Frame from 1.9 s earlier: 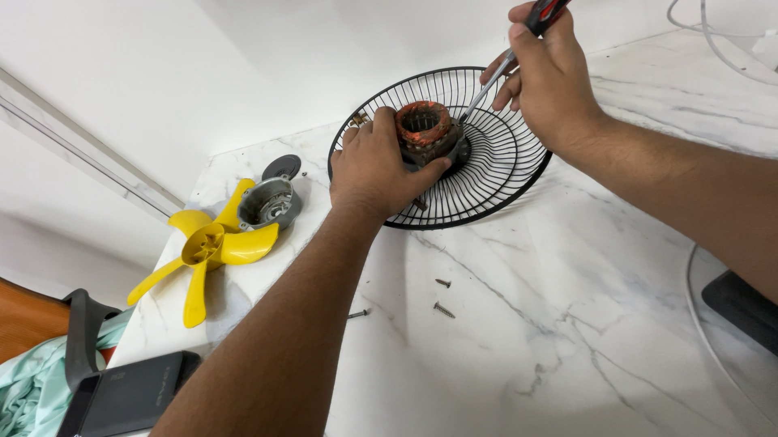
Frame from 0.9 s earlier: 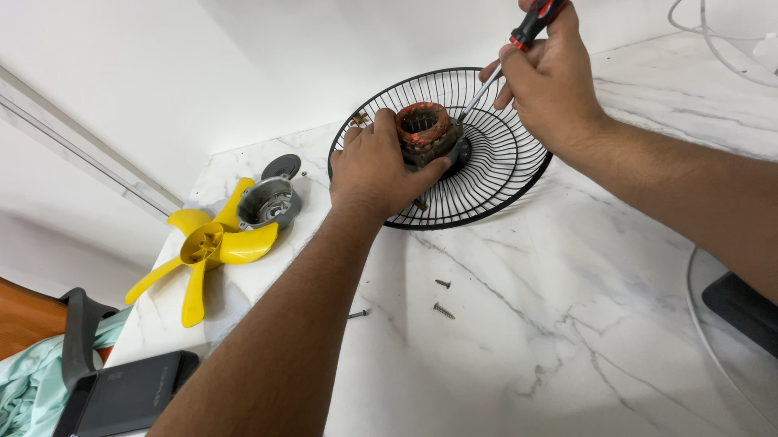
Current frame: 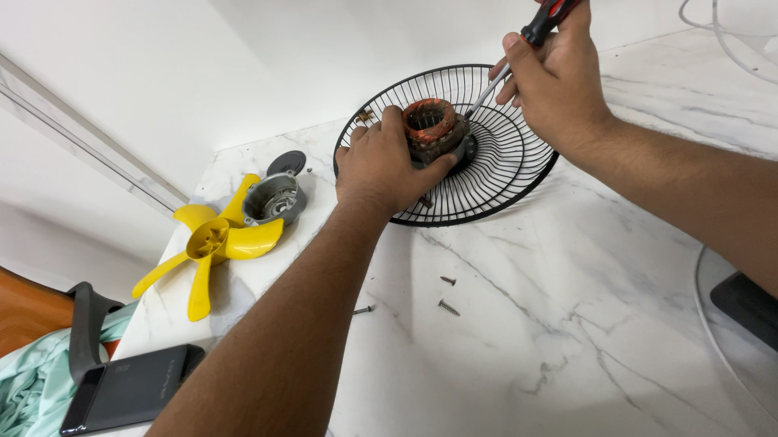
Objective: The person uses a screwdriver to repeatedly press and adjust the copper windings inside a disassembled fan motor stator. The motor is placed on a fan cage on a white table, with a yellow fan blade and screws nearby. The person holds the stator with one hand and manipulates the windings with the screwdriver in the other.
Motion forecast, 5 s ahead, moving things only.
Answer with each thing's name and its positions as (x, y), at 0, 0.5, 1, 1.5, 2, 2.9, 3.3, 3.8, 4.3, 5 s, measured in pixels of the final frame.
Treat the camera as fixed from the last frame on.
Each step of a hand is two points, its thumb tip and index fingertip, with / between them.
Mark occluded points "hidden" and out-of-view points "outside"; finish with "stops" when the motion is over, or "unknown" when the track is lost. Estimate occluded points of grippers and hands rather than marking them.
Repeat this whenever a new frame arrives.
left hand: (450, 167)/(398, 131) (451, 169)/(397, 132) (451, 168)/(396, 133) (450, 169)/(397, 133) (450, 168)/(397, 132) (449, 167)/(399, 117) (447, 167)/(400, 110) (450, 169)/(399, 118) stops
right hand: (511, 33)/(537, 7) (524, 31)/(548, 6) (522, 30)/(543, 8) (522, 27)/outside (521, 35)/(543, 3) (532, 18)/(547, 3) (527, 24)/(541, 6) (512, 33)/(529, 8) (514, 34)/(533, 15) (520, 31)/(536, 10)

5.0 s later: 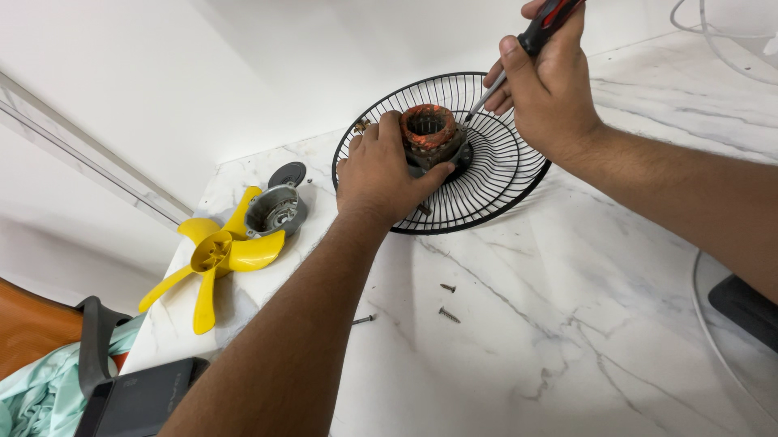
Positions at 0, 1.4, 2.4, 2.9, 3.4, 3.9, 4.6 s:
red and black screwdriver: (515, 58) (505, 61) (515, 49) (506, 52) (509, 78) (511, 82) (504, 87)
copper-wound motor stator: (430, 135) (430, 133) (428, 134) (430, 137) (416, 138) (411, 137) (414, 143)
black wire fan cage: (444, 153) (444, 153) (444, 153) (441, 156) (416, 163) (411, 161) (406, 164)
left hand: (448, 175)/(397, 130) (449, 174)/(395, 130) (448, 174)/(396, 130) (442, 178)/(399, 122) (418, 182)/(387, 110) (420, 175)/(378, 112) (418, 184)/(380, 118)
right hand: (511, 39)/(526, 18) (495, 62)/(518, 2) (500, 22)/outside (524, 24)/outside (520, 58)/(539, 16) (518, 66)/(535, 32) (506, 67)/(535, 55)

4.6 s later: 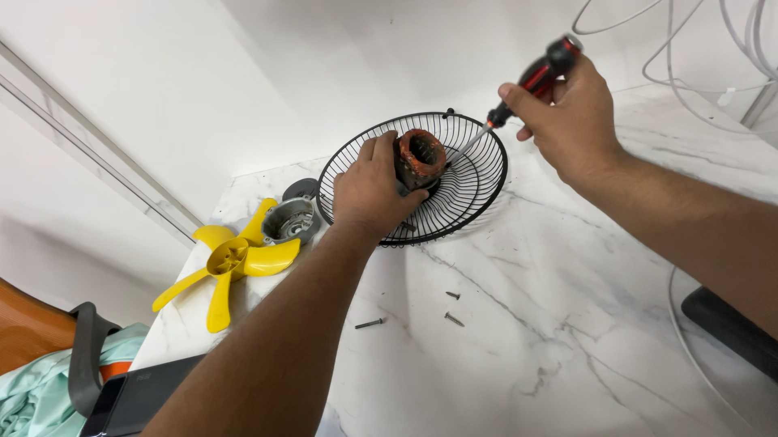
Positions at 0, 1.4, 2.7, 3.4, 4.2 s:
red and black screwdriver: (506, 109) (521, 114) stops
right hand: (508, 91)/(535, 81) (560, 91)/(575, 72) (541, 95)/(570, 76) (541, 98)/(568, 76) (546, 92)/(574, 72)

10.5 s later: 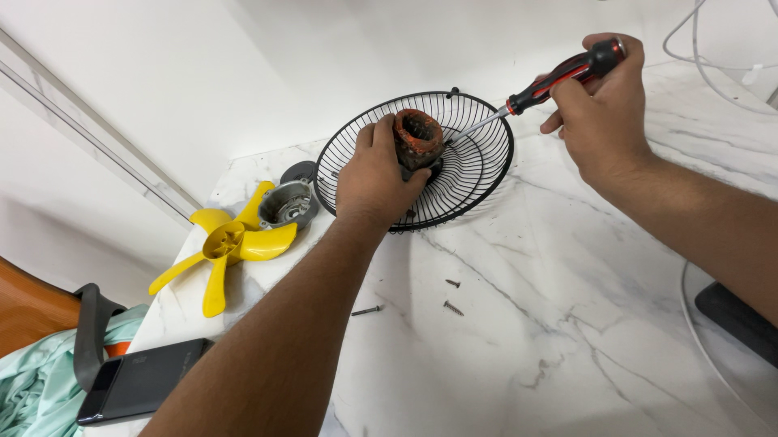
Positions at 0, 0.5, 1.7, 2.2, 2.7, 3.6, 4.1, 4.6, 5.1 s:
right hand: (565, 88)/(590, 47) (555, 72)/(587, 54) (557, 74)/(581, 54) (556, 71)/(583, 59) (560, 76)/(581, 59) (566, 73)/(579, 55) (560, 69)/(578, 55) (556, 68)/(582, 60) (565, 77)/(580, 55)

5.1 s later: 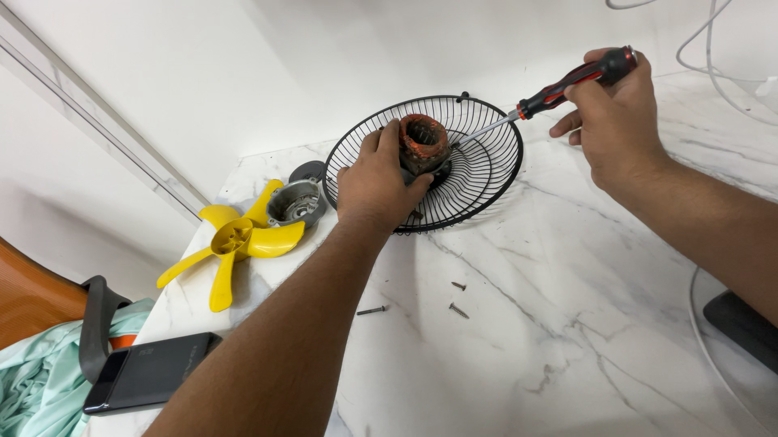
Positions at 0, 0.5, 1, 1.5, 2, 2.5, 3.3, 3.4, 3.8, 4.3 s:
left hand: (429, 183)/(389, 121) (428, 182)/(389, 120) (428, 181)/(385, 124) (430, 182)/(384, 139) (432, 183)/(384, 138) (434, 185)/(392, 131) (428, 183)/(395, 123) stops
right hand: (577, 86)/(594, 64) (579, 67)/(593, 69) (578, 79)/(593, 63) (566, 82)/(590, 56) (572, 78)/(601, 46) (584, 63)/(620, 34) (581, 71)/(611, 47) (584, 70)/(614, 45) (573, 72)/(602, 51) (572, 72)/(604, 53)

